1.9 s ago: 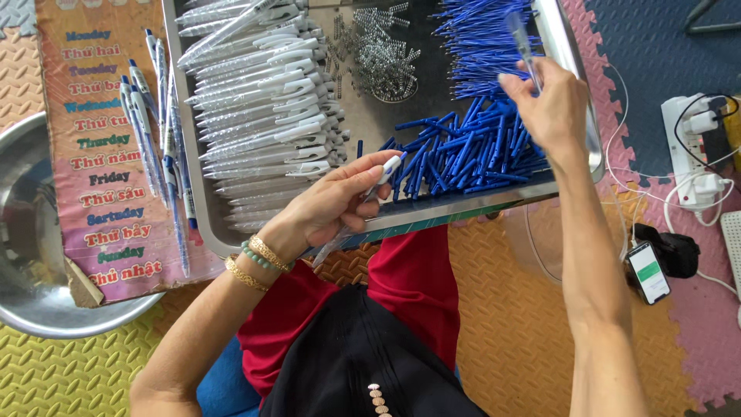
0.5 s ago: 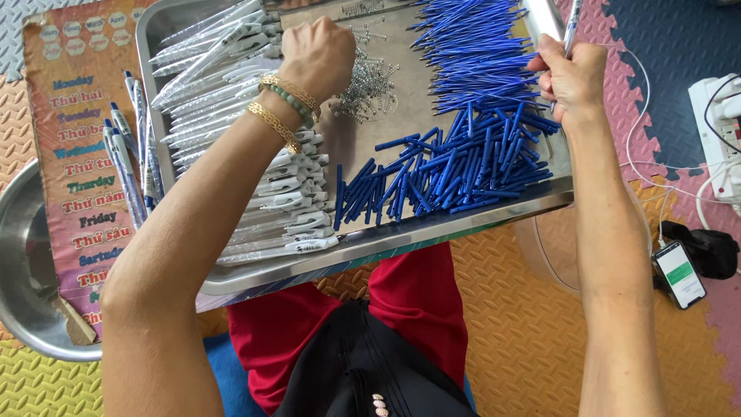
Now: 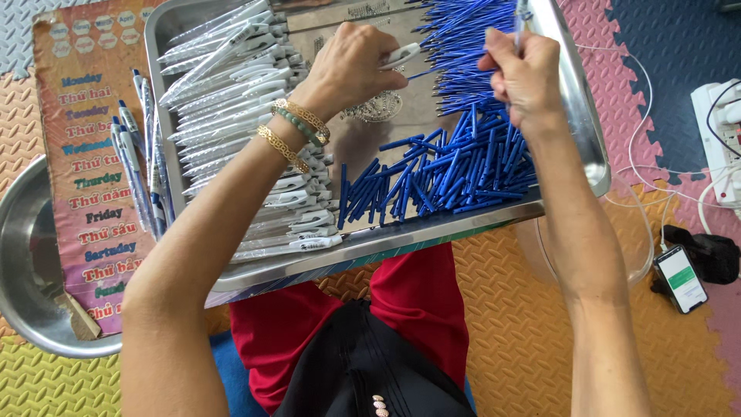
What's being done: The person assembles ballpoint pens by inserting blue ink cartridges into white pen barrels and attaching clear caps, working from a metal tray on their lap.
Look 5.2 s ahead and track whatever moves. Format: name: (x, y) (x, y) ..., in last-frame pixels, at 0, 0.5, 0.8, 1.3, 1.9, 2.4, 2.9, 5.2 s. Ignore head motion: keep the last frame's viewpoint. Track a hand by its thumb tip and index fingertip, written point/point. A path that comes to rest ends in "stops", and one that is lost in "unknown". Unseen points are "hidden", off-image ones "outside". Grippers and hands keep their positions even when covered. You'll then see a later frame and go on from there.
clear blue ballpoint pen: (520, 35) (571, 31) (576, 50) (545, 157) (496, 261) (451, 287) (453, 289) (440, 302)
white and clear pen barrel: (382, 65) (236, 46) (234, 40) (226, 37) hidden hidden hidden hidden
left hand: (396, 77)/(380, 74) (267, 62)/(253, 43) (256, 76)/(254, 46) (253, 74)/(248, 35) (65, 189)/(52, 167) (136, 221)/(113, 190) (59, 250)/(53, 256) unknown
right hand: (489, 30)/(490, 51) (542, 48)/(538, 64) (544, 74)/(539, 101) (510, 168)/(502, 181) (476, 275)/(463, 270) (444, 295)/(438, 301) (440, 295)/(434, 304) (442, 310)/(442, 320)

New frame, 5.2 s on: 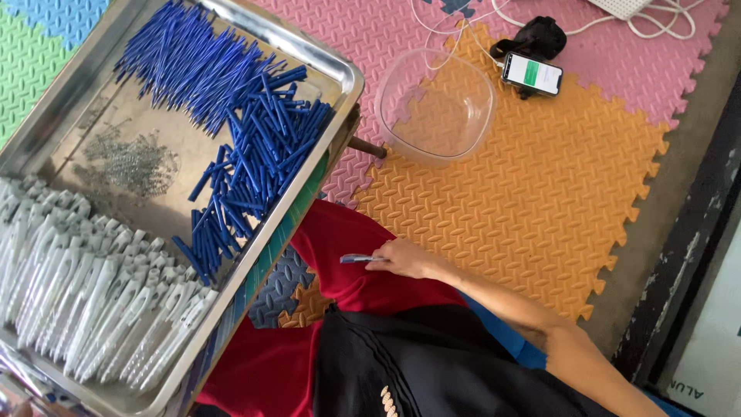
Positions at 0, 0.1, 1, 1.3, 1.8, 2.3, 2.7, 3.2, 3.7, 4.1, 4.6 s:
clear blue ballpoint pen: (365, 258) (377, 235) (531, 50) (332, 137) (245, 226) (247, 236) (279, 299) (180, 195) (135, 143) (185, 138) (163, 183)
white and clear pen barrel: hidden hidden hidden (154, 309) (210, 297) (223, 294) (228, 292) (242, 304) (259, 312) (253, 317) (245, 308)
blue pen plunger: hidden hidden hidden (49, 278) (127, 261) (146, 258) (150, 251) (185, 249) (188, 232) (220, 189) hidden
right hand: (368, 263)/(379, 268) (390, 237)/(391, 239) (520, 39)/(500, 63) (336, 131)/(306, 168) (195, 275)/(204, 261) (193, 285)/(199, 273) (205, 301)/(207, 300) (172, 255)/(161, 254) (150, 186)/(164, 196) (188, 163)/(204, 168) (176, 211)/(189, 222)

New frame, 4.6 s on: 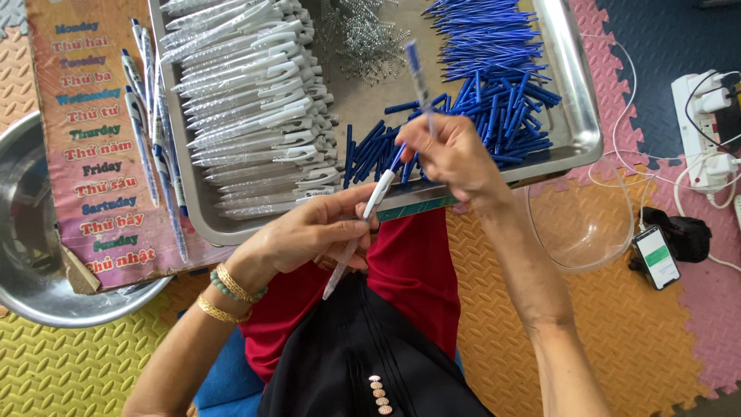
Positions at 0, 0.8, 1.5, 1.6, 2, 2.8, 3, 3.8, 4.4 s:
clear blue ballpoint pen: (423, 95) (564, 22) outside outside (477, 0) (364, 6) (388, 19) (466, 32) (457, 56)
white and clear pen barrel: (358, 233) (328, 134) (300, 42) (277, 41) (283, 33) (315, 44) (271, 49) (234, 38) (234, 38)
left hand: (364, 229)/(382, 186) (323, 37)/(331, 54) (317, 41)/(308, 50) (293, 35)/(282, 47) (304, 33)/(296, 24) (317, 28)/(319, 12) (280, 35)/(284, 16) (131, 33)/(114, 7) (134, 101)/(117, 84)
right hand: (407, 123)/(402, 139) (542, 11)/(529, 29) outside/(530, 10) (541, 2)/(533, 18) (455, 50)/(431, 0) (334, 25)/(332, 20) (374, 46)/(378, 47) (441, 56)/(435, 65) (433, 82)/(426, 91)

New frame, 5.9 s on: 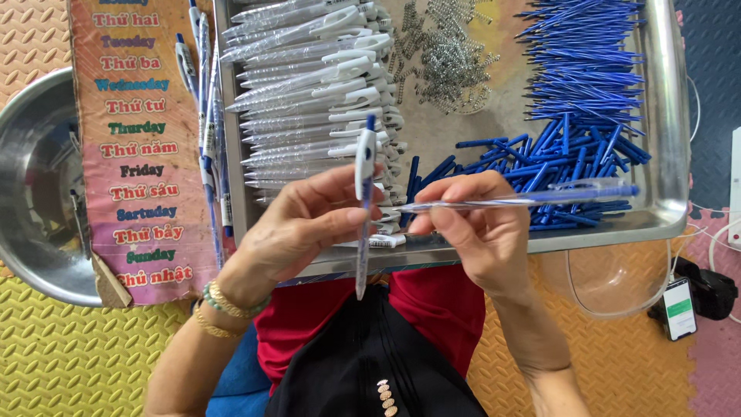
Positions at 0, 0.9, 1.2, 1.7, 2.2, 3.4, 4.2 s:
clear blue ballpoint pen: (519, 199) (523, 220) (508, 269) (558, 228) (582, 152) (625, 107) (636, 116)
white and clear pen barrel: (364, 213) (387, 223) (393, 227) (398, 235) (404, 241) (413, 229) (408, 222)
blue pen plunger: (370, 122) (404, 148) (411, 146) (452, 169) (486, 180) (572, 131) hidden
left hand: (362, 218)/(379, 168) (396, 231)/(405, 185) (406, 229)/(410, 183) (413, 237)/(426, 195) (427, 222)/(444, 187) (447, 210)/(470, 180) (452, 209)/(472, 182)
right hand: (437, 211)/(450, 201) (426, 209)/(445, 208) (420, 222)/(439, 222) (496, 202)/(472, 173) (530, 143)/(507, 155) (588, 134)/(585, 123) (605, 98)/(589, 125)

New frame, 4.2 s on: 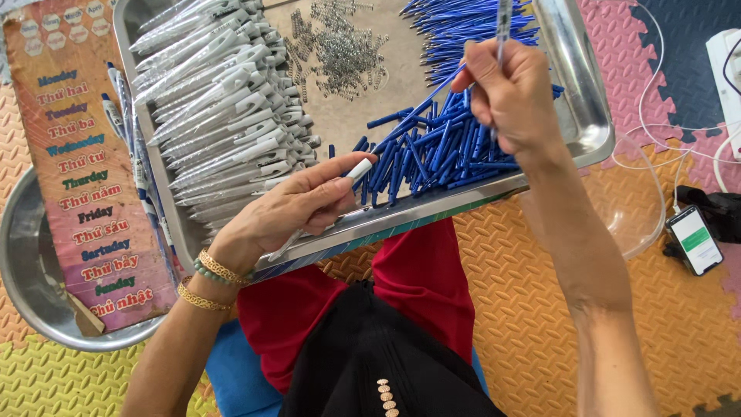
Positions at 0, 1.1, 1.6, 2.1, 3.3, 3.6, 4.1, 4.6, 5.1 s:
clear blue ballpoint pen: (500, 56) (565, 2) (545, 178) (424, 244) (439, 234) (438, 238) (411, 273) (430, 174) (496, 219)
white and clear pen barrel: (322, 206) (345, 58) (178, 45) hidden hidden hidden hidden hidden hidden
white and clear pen barrel: hidden hidden hidden hidden (137, 130) (150, 140) (116, 239) (332, 270) (342, 248)
left hand: (346, 183)/(375, 157) (342, 53)/(344, 66) (209, 50)/(201, 8) (100, 50)/(91, 24) (159, 145)/(159, 139) (147, 153)/(120, 132) (163, 236)/(146, 224) (335, 284)/(343, 252) (342, 252)/(358, 211)
right hand: (467, 47)/(464, 76) outside/(537, 12) (516, 182)/(507, 205) (415, 249)/(426, 265) (425, 238)/(430, 250) (425, 242)/(428, 252) (380, 283)/(371, 264) (393, 199)/(383, 205) (497, 228)/(423, 195)

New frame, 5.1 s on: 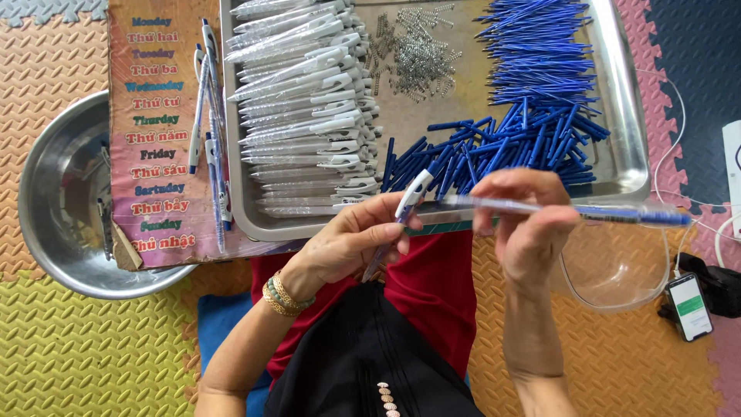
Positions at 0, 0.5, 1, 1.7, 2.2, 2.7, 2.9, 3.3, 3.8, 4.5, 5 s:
clear blue ballpoint pen: (567, 211) (515, 235) (488, 277) (501, 144) (559, 82) (508, 118) (468, 130) (474, 116) (554, 81) (593, 68) (623, 41)
white and clear pen barrel: (397, 222) (397, 223) (399, 222) (400, 231) (397, 237) (384, 188) (392, 143) (380, 100) (368, 93) (408, 71) (414, 60)
blue pen plunger: (435, 167) (431, 165) (426, 158) (458, 152) (484, 147) hidden hidden hidden hidden hidden hidden
blue ink refill: hidden hidden hidden hidden hidden hidden hidden (439, 124) (459, 99) (492, 89) hidden
left hand: (399, 225)/(418, 193) (402, 222)/(418, 193) (406, 222)/(414, 189) (411, 215)/(432, 192) (407, 220)/(427, 196) (394, 188)/(407, 172) (403, 153)/(396, 148) (383, 107)/(384, 115) (383, 105)/(383, 95) (425, 86)/(411, 86) (409, 59)/(411, 62)
right hand: (573, 216)/(493, 183) (432, 214)/(450, 214) (421, 222)/(435, 228) (445, 170)/(437, 179) (526, 109)/(506, 122) (465, 131)/(455, 131) (449, 125)/(417, 133) (450, 114)/(430, 122) (508, 91)/(493, 97) (544, 76)/(535, 84) (600, 54)/(596, 47)

